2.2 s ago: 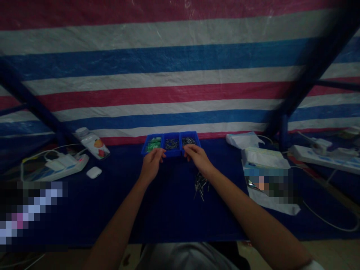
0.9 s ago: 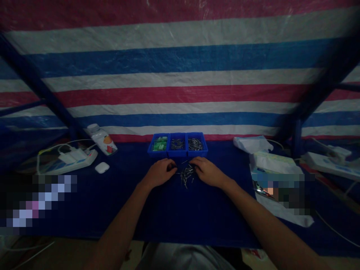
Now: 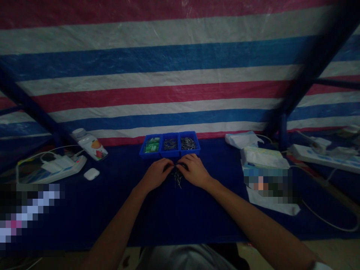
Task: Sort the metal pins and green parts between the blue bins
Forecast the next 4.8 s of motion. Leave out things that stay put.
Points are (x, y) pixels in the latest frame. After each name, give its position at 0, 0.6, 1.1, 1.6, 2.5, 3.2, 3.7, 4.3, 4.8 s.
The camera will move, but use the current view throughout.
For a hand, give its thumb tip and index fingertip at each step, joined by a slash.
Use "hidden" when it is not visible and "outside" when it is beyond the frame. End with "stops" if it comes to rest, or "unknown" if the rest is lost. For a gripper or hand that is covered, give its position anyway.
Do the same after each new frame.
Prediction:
metal pin: hidden hidden hidden hidden hidden hidden hidden (176, 166) (187, 157)
left hand: (173, 166)/(174, 167) (168, 157)/(169, 158) (169, 173)/(173, 171) (168, 173)/(173, 171) (169, 171)/(173, 170) (170, 171)/(172, 170) (171, 171)/(172, 173) (175, 168)/(175, 169) (172, 161)/(173, 159)
right hand: (177, 166)/(177, 163) (187, 151)/(187, 159) (190, 174)/(192, 168) (190, 177)/(191, 171) (197, 170)/(193, 169) (195, 149)/(199, 157) (187, 157)/(187, 160) (178, 163)/(183, 172) (190, 149)/(193, 159)

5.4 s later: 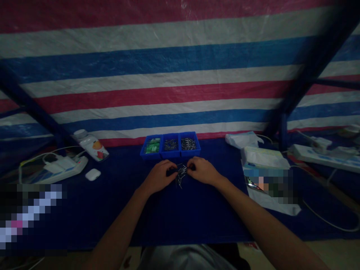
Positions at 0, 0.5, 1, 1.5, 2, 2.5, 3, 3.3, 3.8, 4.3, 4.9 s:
left hand: (177, 172)/(178, 170) (177, 173)/(178, 173) (177, 169)/(177, 170) (174, 167)/(175, 168) (174, 169)/(176, 169) (178, 166)/(179, 164) (176, 162)/(179, 165) (173, 160)/(176, 162) (170, 169)/(174, 167) (175, 167)/(177, 166) (179, 167)/(178, 171)
right hand: (188, 169)/(187, 168) (188, 169)/(188, 170) (186, 161)/(184, 159) (189, 158)/(188, 157) (189, 165)/(189, 167) (184, 163)/(181, 166) (182, 159)/(182, 162) (193, 147)/(193, 154) (189, 172)/(188, 173) (188, 161)/(186, 164) (181, 171)/(175, 168)

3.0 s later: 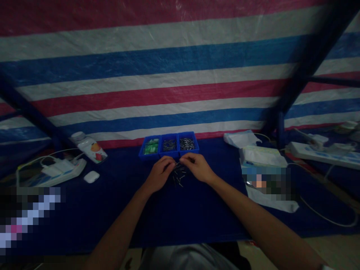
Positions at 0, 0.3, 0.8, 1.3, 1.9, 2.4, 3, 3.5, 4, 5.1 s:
left hand: (174, 162)/(177, 165) (171, 160)/(175, 163) (169, 169)/(173, 167) (173, 168)/(175, 166) (178, 168)/(177, 172) (172, 162)/(172, 166) (169, 170)/(169, 171) (169, 170)/(170, 172) (176, 167)/(177, 169) (171, 161)/(173, 165)
right hand: (181, 159)/(180, 163) (191, 147)/(191, 154) (188, 172)/(187, 173) (186, 161)/(185, 165) (180, 171)/(174, 168) (183, 157)/(188, 165) (189, 175)/(188, 174) (187, 173)/(186, 173) (182, 167)/(180, 169) (189, 149)/(188, 152)

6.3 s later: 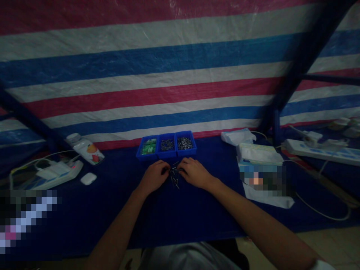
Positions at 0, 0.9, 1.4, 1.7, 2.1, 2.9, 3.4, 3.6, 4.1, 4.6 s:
left hand: (168, 169)/(171, 170) (167, 169)/(170, 170) (174, 167)/(174, 167) (174, 166)/(175, 168) (174, 165)/(174, 167) (166, 158)/(168, 160) (167, 164)/(169, 162) (167, 167)/(171, 165) (168, 167)/(171, 167) (173, 168)/(175, 168)
right hand: (180, 171)/(178, 170) (183, 169)/(176, 169) (178, 165)/(171, 162) (177, 167)/(170, 158) (177, 165)/(169, 162) (181, 154)/(186, 163) (181, 164)/(179, 161) (181, 169)/(179, 169) stops

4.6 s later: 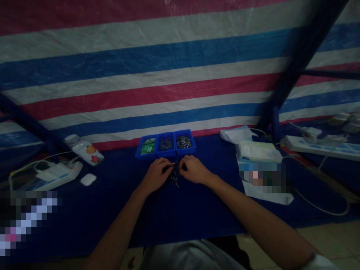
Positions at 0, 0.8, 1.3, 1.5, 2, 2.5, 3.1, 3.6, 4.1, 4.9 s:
smartphone: (260, 177) (260, 177) (260, 177) (260, 177) (258, 176) (274, 180) (270, 180) (268, 179) (267, 178) (259, 177)
right hand: (181, 169)/(181, 169) (176, 169)/(170, 165) (185, 147)/(189, 156) (187, 144)/(188, 150) (247, 173)/(252, 164) (270, 188)/(277, 172) (263, 188)/(271, 169) (264, 189)/(269, 169) (263, 189)/(269, 170) (201, 190)/(195, 177)

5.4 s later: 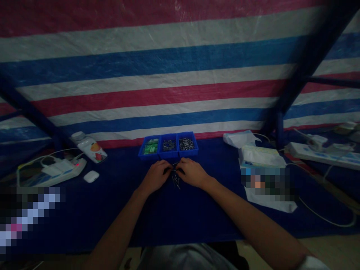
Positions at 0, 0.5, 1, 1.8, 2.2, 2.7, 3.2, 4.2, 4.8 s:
left hand: (171, 168)/(174, 170) (171, 169)/(173, 169) (173, 165)/(173, 168) (172, 162)/(171, 166) (173, 166)/(175, 162) (175, 168)/(179, 165) (175, 166)/(177, 164) stops
right hand: (178, 171)/(177, 170) (178, 169)/(177, 170) (178, 168)/(173, 164) (183, 148)/(186, 158) (184, 156)/(184, 158) (182, 162)/(180, 164) (179, 159)/(180, 164) (181, 169)/(179, 169) (186, 164)/(177, 160)

